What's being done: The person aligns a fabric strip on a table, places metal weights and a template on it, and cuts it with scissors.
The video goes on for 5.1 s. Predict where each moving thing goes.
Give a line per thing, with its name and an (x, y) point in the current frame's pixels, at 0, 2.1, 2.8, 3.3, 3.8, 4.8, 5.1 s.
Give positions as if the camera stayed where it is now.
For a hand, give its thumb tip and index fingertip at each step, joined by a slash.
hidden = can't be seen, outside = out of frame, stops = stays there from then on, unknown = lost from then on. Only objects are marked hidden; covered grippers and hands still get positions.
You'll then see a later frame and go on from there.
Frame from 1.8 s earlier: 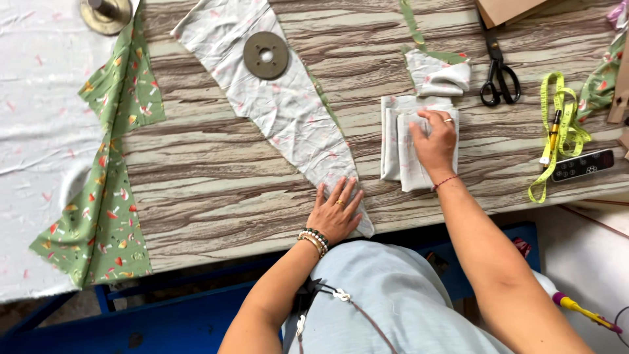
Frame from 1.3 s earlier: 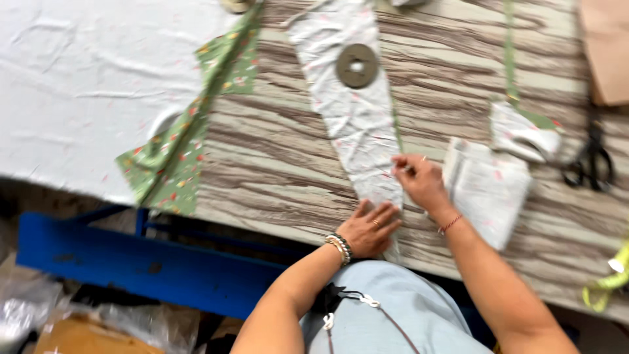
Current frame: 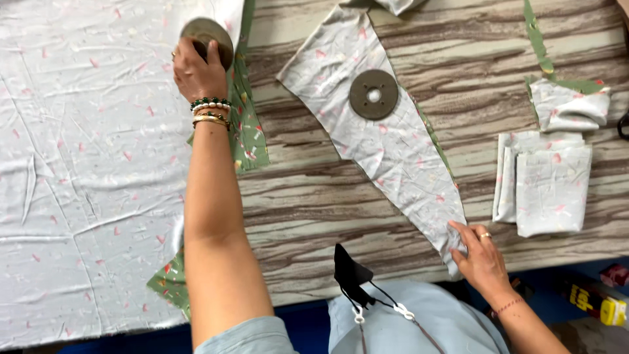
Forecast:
round metal weight with knob: (207, 43) (459, 228) (462, 228) (462, 223) stops
black scissors: (624, 125) hidden hidden hidden hidden (405, 197) (399, 192)
tapered pale fabric strip: (385, 143) (401, 168) (396, 163) (392, 146) (392, 132) (392, 132) (395, 122)
left hand: (215, 48)/(200, 50) (468, 281)/(458, 283) (464, 283)/(454, 285) (462, 276)/(451, 281) (448, 272)/(439, 274) (359, 190)/(359, 189) (351, 153)/(353, 157)
right hand: (453, 253)/(452, 224) (552, 186)/(553, 176) (460, 231)/(468, 219) unknown

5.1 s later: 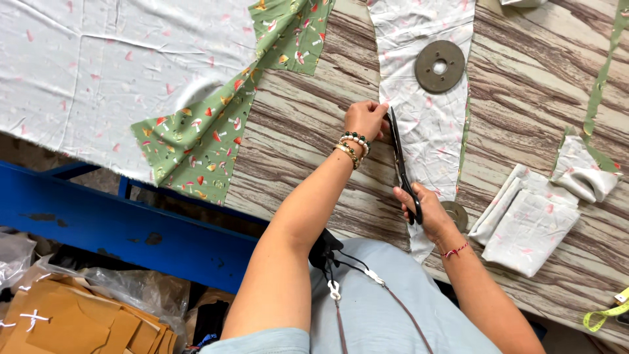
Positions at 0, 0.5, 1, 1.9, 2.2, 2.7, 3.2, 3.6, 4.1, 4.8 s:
black scissors: (402, 172) (402, 171) (397, 166) (394, 138) (394, 125) (392, 111) (390, 99) (390, 88) (388, 72) (383, 57)
tapered pale fabric strip: (428, 116) (427, 115) (425, 116) (427, 116) (428, 113) (430, 110) (430, 108) (435, 107) (441, 107) (408, 136)
right hand: (396, 188)/(403, 200) (394, 190)/(404, 200) (389, 181)/(400, 193) (383, 152)/(394, 167) (383, 142)/(393, 157) (381, 126)/(390, 142) (381, 113)/(391, 130) (380, 104)/(390, 121) (374, 88)/(389, 106) (370, 74)/(388, 89)

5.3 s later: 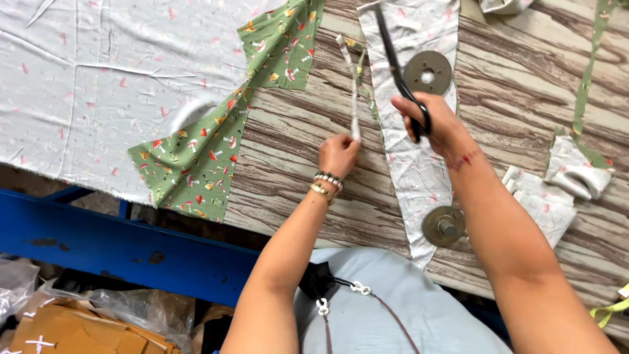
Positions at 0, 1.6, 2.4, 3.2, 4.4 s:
black scissors: (397, 74) (597, 244) stops
brown cardboard strip template: hidden outside outside (466, 237) (393, 90)
thin fabric offcut: (356, 88) (253, 151) (297, 160) stops
left hand: (363, 143)/(362, 145) (309, 202)/(308, 199) (346, 215)/(343, 209) (409, 230)/(422, 207) (378, 77)/(371, 56)
right hand: (393, 100)/(403, 116) outside outside (479, 300)/(487, 300) (408, 148)/(413, 142)

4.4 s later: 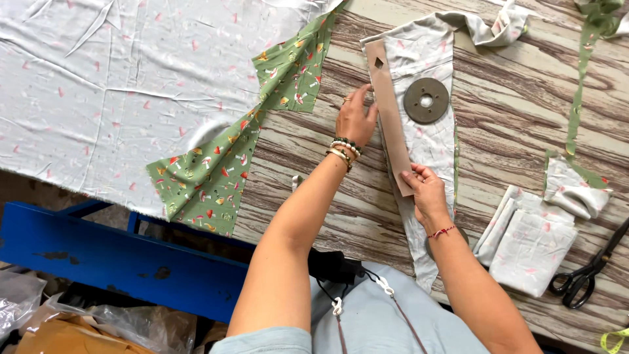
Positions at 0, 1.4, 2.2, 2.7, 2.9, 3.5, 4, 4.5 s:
black scissors: (593, 267) (593, 267) (593, 267) (593, 265) (588, 266) (541, 306) (498, 304) (490, 289)
brown cardboard strip template: (389, 118) (390, 125) (396, 131) (396, 143) (400, 154) (405, 184) stops
left hand: (375, 106)/(368, 87) (386, 142)/(384, 101) (393, 151)/(391, 104) (388, 150)/(391, 129) (392, 160)/(395, 136) (425, 284)/(411, 276) (434, 297)/(427, 305) (428, 289)/(412, 303)
right hand: (405, 172)/(410, 166) (405, 182)/(409, 176) (517, 245)/(523, 246) (566, 279)/(583, 285) (555, 274)/(582, 280) (542, 321)/(549, 312) (512, 331)/(526, 319) (512, 315)/(525, 295)

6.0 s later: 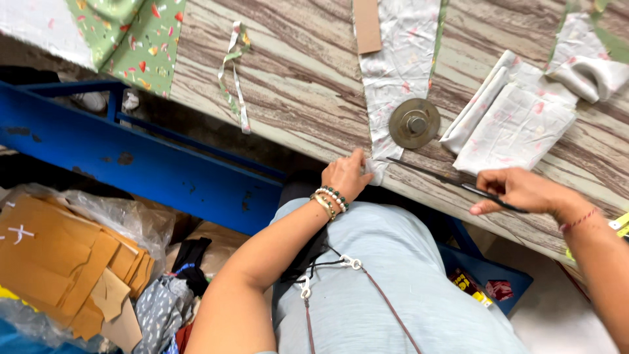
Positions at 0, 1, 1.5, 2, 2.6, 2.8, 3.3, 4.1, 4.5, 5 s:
round metal weight with knob: (415, 123) (426, 114) (498, 108) stops
black scissors: (460, 185) (471, 202) (486, 201) (460, 165) (454, 147) stops
small triangular fabric scrap: (375, 171) (321, 105) (321, 105) (327, 100) (332, 102) stops
left hand: (372, 176)/(360, 168) (426, 120)/(426, 114) (500, 118)/(487, 122) (326, 110)/(324, 98) (328, 119)/(328, 105) (331, 116)/(332, 103) (330, 118)/(326, 101) (331, 116)/(328, 101) (331, 118)/(328, 102) (330, 111)/(326, 93)
right hand: (471, 216)/(495, 200) (461, 228)/(462, 228) (475, 228)/(470, 228) (437, 180)/(453, 191) (439, 176)/(457, 167) (443, 172)/(457, 160) (430, 164)/(441, 150) (442, 167)/(454, 163) stops

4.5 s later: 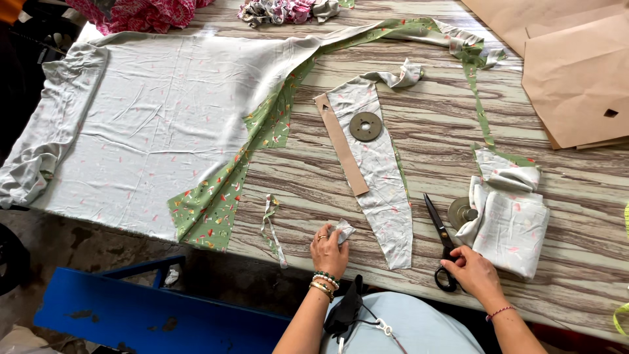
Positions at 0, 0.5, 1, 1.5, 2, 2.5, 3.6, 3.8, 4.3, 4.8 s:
left hand: (346, 243)/(341, 233) (343, 238)/(338, 226) (348, 241)/(340, 228) (349, 242)/(343, 230) (350, 240)/(344, 228) (348, 242)/(343, 230) (368, 208)/(365, 191) (365, 211)/(365, 194) (371, 213)/(365, 193) (372, 213)/(365, 193)
right hand: (442, 262)/(452, 260) (442, 262)/(453, 261) (444, 263)/(454, 260) (446, 262)/(455, 259) (447, 261)/(455, 256) (446, 260)/(454, 257) (448, 266)/(456, 259) (435, 259)/(440, 253) (405, 255)/(406, 241) (406, 257)/(407, 241)

